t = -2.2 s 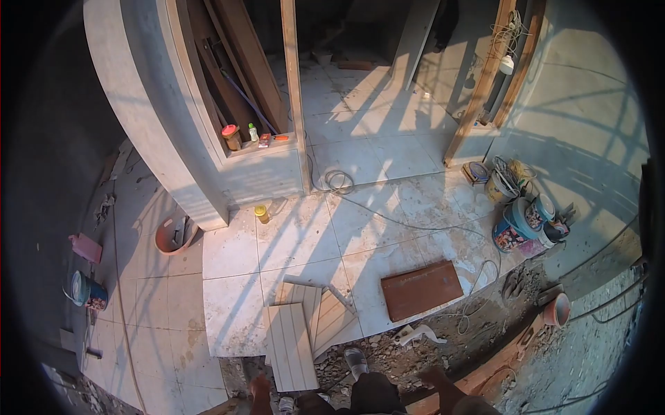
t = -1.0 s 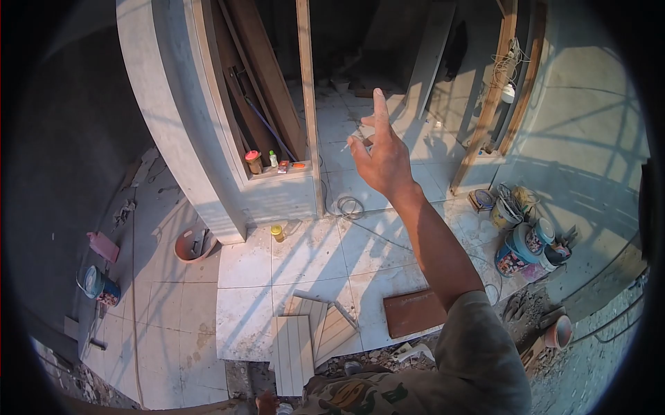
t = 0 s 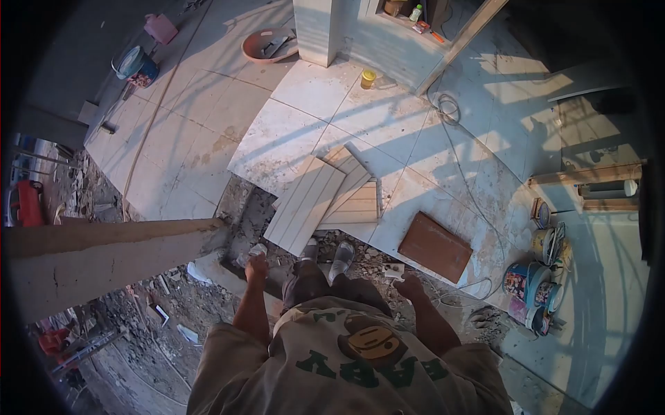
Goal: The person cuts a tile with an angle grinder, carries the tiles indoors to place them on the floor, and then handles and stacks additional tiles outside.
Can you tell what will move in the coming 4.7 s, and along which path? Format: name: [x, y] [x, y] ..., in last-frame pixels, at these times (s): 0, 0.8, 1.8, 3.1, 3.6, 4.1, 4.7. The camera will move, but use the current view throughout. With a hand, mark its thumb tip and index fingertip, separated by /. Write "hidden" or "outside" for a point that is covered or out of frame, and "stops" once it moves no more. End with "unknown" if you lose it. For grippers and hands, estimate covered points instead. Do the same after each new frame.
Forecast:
beige striped rectangular tile: [306, 204] [306, 204] [301, 206] [464, 187] [522, 110] [541, 96] [545, 74]
left hand: [260, 252]/[266, 262] [275, 246]/[280, 258] [259, 233]/[267, 242] [438, 107]/[425, 126] [507, 41]/[497, 48] [511, 50]/[504, 52] [522, 45]/[512, 43]
right hand: [393, 287]/[400, 282] [331, 189]/[337, 179] [321, 170]/[333, 169] [498, 236]/[491, 240] [545, 169]/[536, 176] [572, 135]/[570, 135] [566, 93]/[565, 96]

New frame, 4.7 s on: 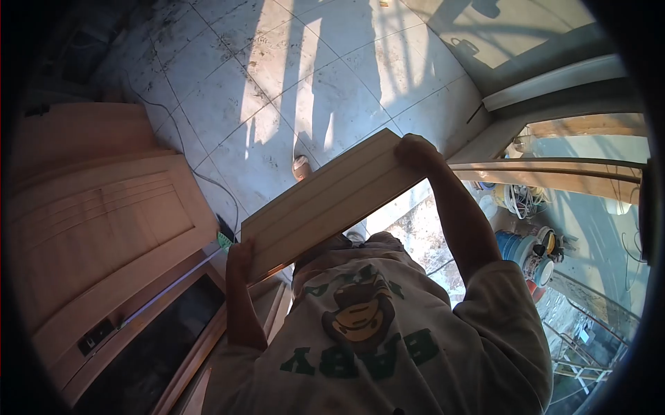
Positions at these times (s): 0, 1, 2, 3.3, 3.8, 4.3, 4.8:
beige striped rectangular tile: [328, 202] [255, 3] outside outside outside outside outside
left hand: [252, 240]/[248, 253] [193, 27]/[192, 38] outside outside stops
right hand: [397, 157]/[399, 156] outside outside outside outside outside outside

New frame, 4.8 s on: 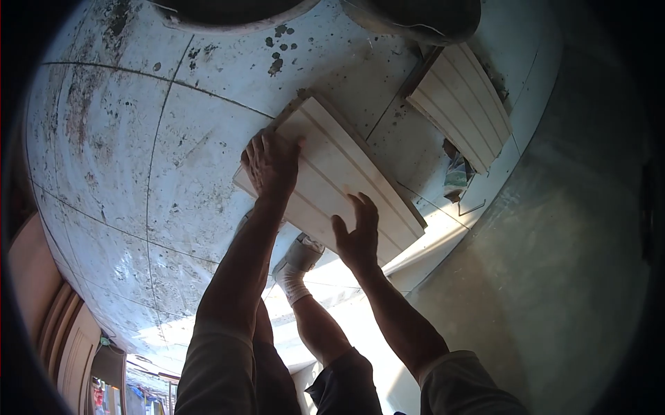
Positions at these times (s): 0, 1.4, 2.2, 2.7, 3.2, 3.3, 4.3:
left hand: [300, 144]/[270, 130] [232, 310]/[227, 309] outside outside outside outside outside
right hand: [334, 219]/[351, 196] outside outside outside outside outside outside

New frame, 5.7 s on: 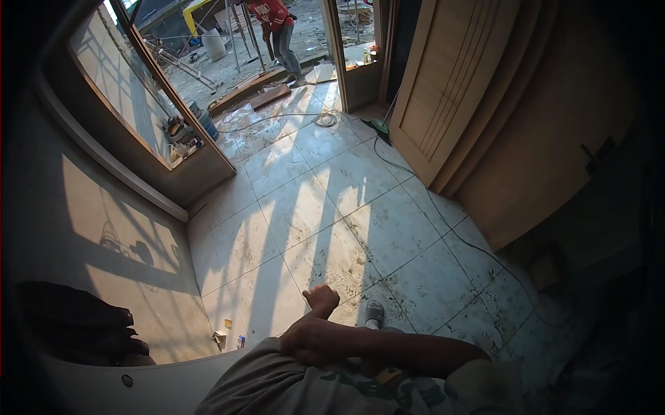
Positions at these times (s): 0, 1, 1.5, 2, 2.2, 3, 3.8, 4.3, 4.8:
left hand: [335, 292]/[324, 291] [334, 168]/[328, 173] [308, 137]/[303, 143] [298, 108]/[294, 114] [299, 103]/[296, 109] [273, 90]/[271, 96] [273, 70]/[272, 74] [272, 66]/[271, 71] [261, 72]/[260, 75]
right hand: [296, 355]/[290, 355] [306, 134]/[303, 138] [291, 97]/[288, 100] [285, 60]/[286, 61] [283, 62]/[282, 63] [247, 56]/[249, 59] [248, 41]/[248, 46] [250, 37]/[250, 39] [235, 45]/[235, 47]

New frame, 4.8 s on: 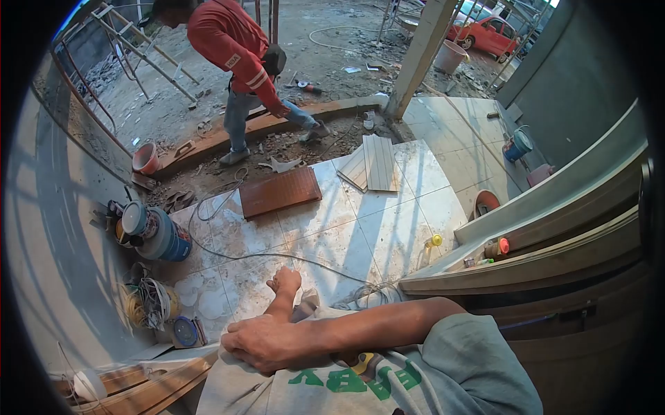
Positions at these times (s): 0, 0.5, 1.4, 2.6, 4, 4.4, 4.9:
left hand: [295, 272]/[289, 273] [294, 269]/[289, 271] [304, 218]/[297, 223] [331, 107]/[327, 113] [309, 96]/[309, 101] [300, 81]/[303, 83] [323, 99]/[327, 103]
right hand: [240, 360]/[239, 353] [233, 346]/[232, 348] [275, 227]/[275, 230] [315, 57]/[313, 60] [345, 61]/[346, 63] [340, 56]/[341, 58] [334, 60]/[337, 62]

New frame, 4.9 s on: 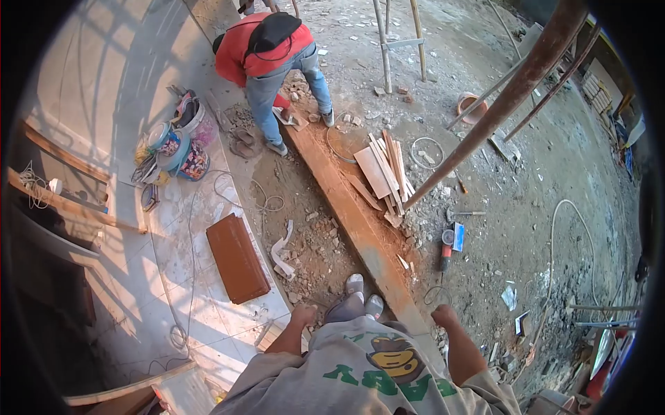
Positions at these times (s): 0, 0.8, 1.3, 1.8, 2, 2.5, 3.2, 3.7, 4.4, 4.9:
left hand: [316, 310]/[312, 316] [295, 289]/[299, 296] [307, 293]/[311, 300] [407, 261]/[402, 267] [433, 266]/[426, 270] [388, 310]/[384, 316] [327, 310]/[329, 314] [241, 309]/[241, 315] [233, 292]/[227, 297] [242, 292]/[237, 298]
right hand: [433, 314]/[436, 317] [385, 294]/[385, 287] [402, 287]/[409, 279] [461, 273]/[463, 273] [465, 271]/[466, 270] [458, 264]/[456, 262] [425, 272]/[425, 267] [300, 284]/[305, 282] [255, 287]/[260, 285] [262, 277]/[269, 277]

